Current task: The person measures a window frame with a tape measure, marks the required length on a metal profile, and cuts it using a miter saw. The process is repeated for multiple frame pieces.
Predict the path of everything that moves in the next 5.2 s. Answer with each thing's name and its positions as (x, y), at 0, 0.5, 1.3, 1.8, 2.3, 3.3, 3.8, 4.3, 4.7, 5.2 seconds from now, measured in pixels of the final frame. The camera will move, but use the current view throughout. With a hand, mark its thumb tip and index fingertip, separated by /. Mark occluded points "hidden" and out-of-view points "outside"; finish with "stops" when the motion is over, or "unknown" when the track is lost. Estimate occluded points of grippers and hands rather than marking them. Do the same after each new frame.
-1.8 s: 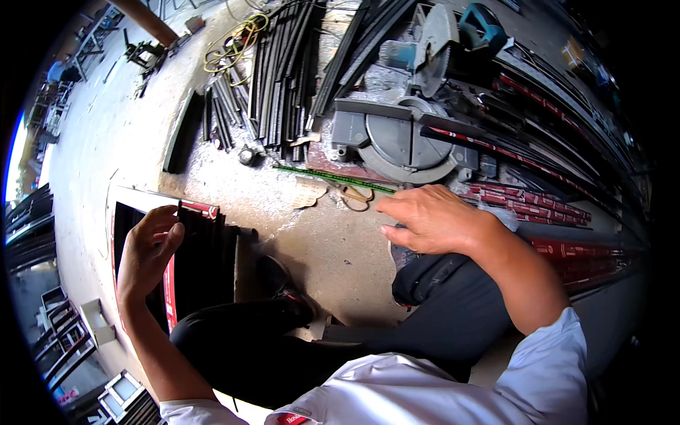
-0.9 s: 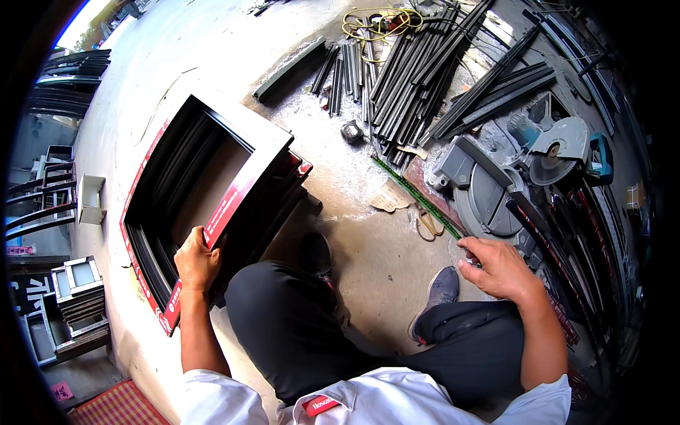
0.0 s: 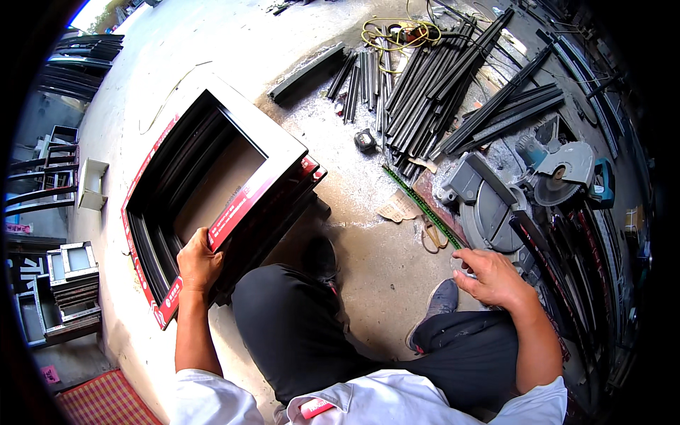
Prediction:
black window frame with red film: (204, 189) (209, 191) (230, 196) stops
tape measure with green blade: (430, 215) (430, 215) (430, 215) (423, 230) (422, 234) (421, 240) (438, 178) (359, 143) (291, 182) (289, 197)
left hand: (217, 247)/(208, 233) (218, 251)/(208, 233) (268, 202)/(260, 178) (357, 251)/(347, 229) (372, 254)/(361, 233) (386, 265)/(366, 243) (392, 263)/(374, 240) (400, 249)/(378, 230) (320, 192)/(309, 168) (239, 209)/(230, 203)
right hand: (457, 275)/(458, 257) (464, 266)/(466, 249) (496, 282)/(500, 279) (468, 301)/(485, 287) (469, 307)/(480, 297) (474, 296)/(482, 286) (488, 287)/(492, 277) (503, 225)/(504, 216) (442, 159)/(443, 151) (363, 122)/(364, 110)

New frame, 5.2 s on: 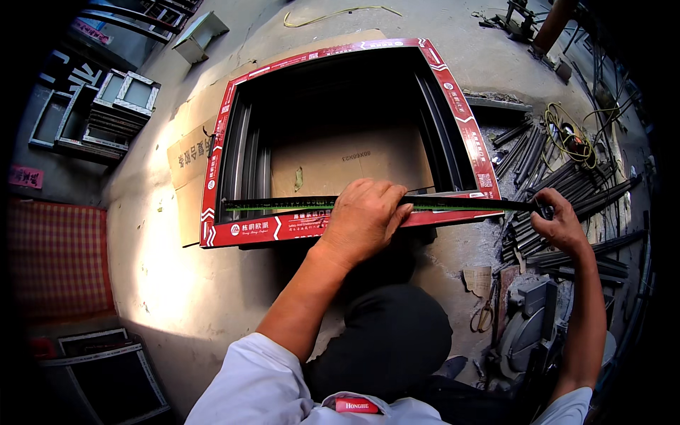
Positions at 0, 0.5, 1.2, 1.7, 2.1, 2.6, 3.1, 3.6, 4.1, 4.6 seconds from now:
tape measure with green blade: (409, 201) (384, 192) (400, 186) (397, 183) stops
left hand: (408, 207)/(402, 192) (373, 190)/(368, 189) (363, 187)/(357, 188) (358, 185)/(353, 186) stops
right hand: (535, 217)/(539, 204) (517, 189)/(520, 175) (505, 184)/(507, 173) (504, 178)/(503, 165) (501, 177)/(501, 167) (502, 177)/(503, 172) stops

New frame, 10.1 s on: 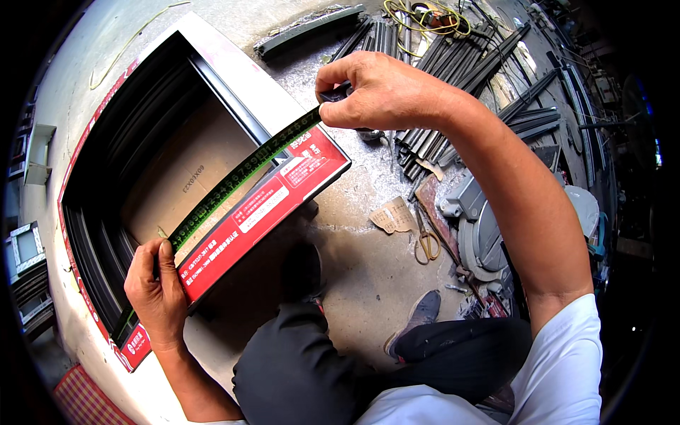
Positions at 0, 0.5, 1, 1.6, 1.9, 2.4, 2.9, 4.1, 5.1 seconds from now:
tape measure with green blade: (228, 184) (231, 181) (240, 177) (204, 195) (168, 239) (173, 238) (186, 210) (231, 260) (516, 281)
left hand: (166, 243)/(164, 246) (166, 243)/(165, 245) (165, 244)/(163, 245) (167, 244)/(167, 246) (173, 239)/(168, 243) (178, 236)/(173, 240) (171, 240)/(168, 243) (170, 241)/(167, 244) (348, 246)/(322, 235)
right hand: (330, 112)/(335, 109) (330, 112)/(335, 110) (331, 111)/(335, 110) (329, 112)/(330, 105) (341, 105)/(346, 100) (343, 106)/(347, 105) (333, 114)/(335, 107) (353, 136)/(353, 115) (504, 291)/(501, 284)

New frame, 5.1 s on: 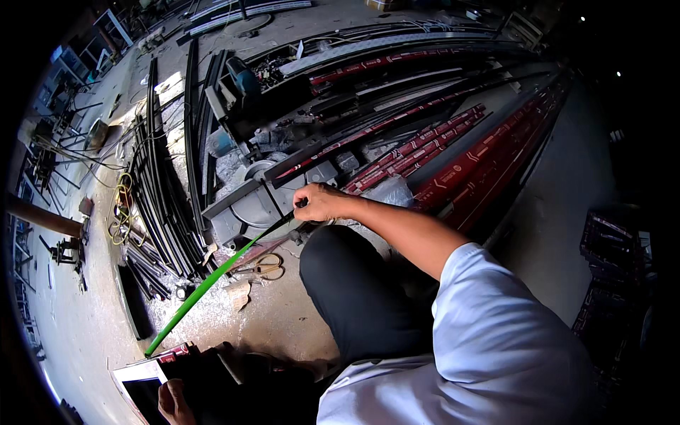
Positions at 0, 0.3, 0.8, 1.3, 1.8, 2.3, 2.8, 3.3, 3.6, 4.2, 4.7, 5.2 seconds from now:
tape measure with green blade: (218, 273) (257, 262) (254, 279) (247, 291) (278, 284) stops
short black metal profile with red film: hidden (492, 250) (492, 250) (492, 250) (492, 250) (485, 266) (497, 269) (513, 228) (430, 115) (161, 232) (131, 212) (170, 180)
left hand: (168, 383)/(175, 383) (174, 359)/(178, 364) (195, 331)/(196, 339) (193, 328)/(193, 330) (186, 322)/(186, 326) (180, 315)/(182, 324) (187, 309)/(188, 321) (201, 311)/(202, 319) (213, 272)/(208, 271) (129, 215)/(135, 228) (114, 202)/(124, 209) (164, 173)/(177, 192)
right hand: (296, 219)/(298, 213) (335, 268)/(340, 270) (334, 273)/(339, 268) (342, 265)/(339, 257) (417, 320)/(422, 325) (431, 313)/(428, 318) (442, 313)/(442, 314) (463, 274)/(465, 275) (418, 208)/(420, 205) (276, 216)/(266, 200) (285, 200)/(286, 187) (342, 249)/(339, 233)

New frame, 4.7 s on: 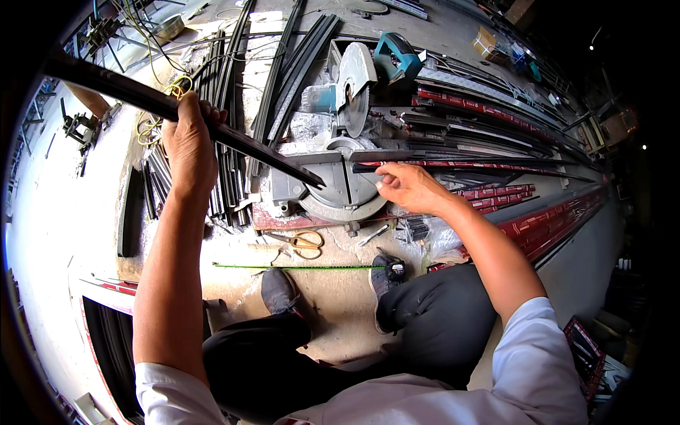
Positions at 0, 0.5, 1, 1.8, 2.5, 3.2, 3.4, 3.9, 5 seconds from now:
tape measure with green blade: (308, 268) (308, 268) (310, 268) (310, 269) (329, 259) (319, 260) (319, 260) (319, 260) (324, 239)
short black metal profile with red film: (191, 115) (253, 103) (265, 117) (333, 119) (330, 188) (312, 186) (316, 188) (321, 192) (309, 199)
left hand: (191, 90)/(199, 106) (272, 91)/(274, 120) (281, 97)/(283, 120) (327, 140)/(314, 127) (303, 205)/(301, 194) (294, 210)/(289, 193) (258, 209)/(259, 196) (249, 208)/(251, 198) (319, 243)/(320, 227)
right hand: (379, 188)/(379, 175) (386, 255)/(387, 238) (382, 287)/(382, 267) (379, 278)/(376, 267) (378, 252)/(380, 239) (402, 190)/(402, 192) (402, 191)/(401, 193) (401, 193)/(398, 198) (405, 234)/(397, 218)

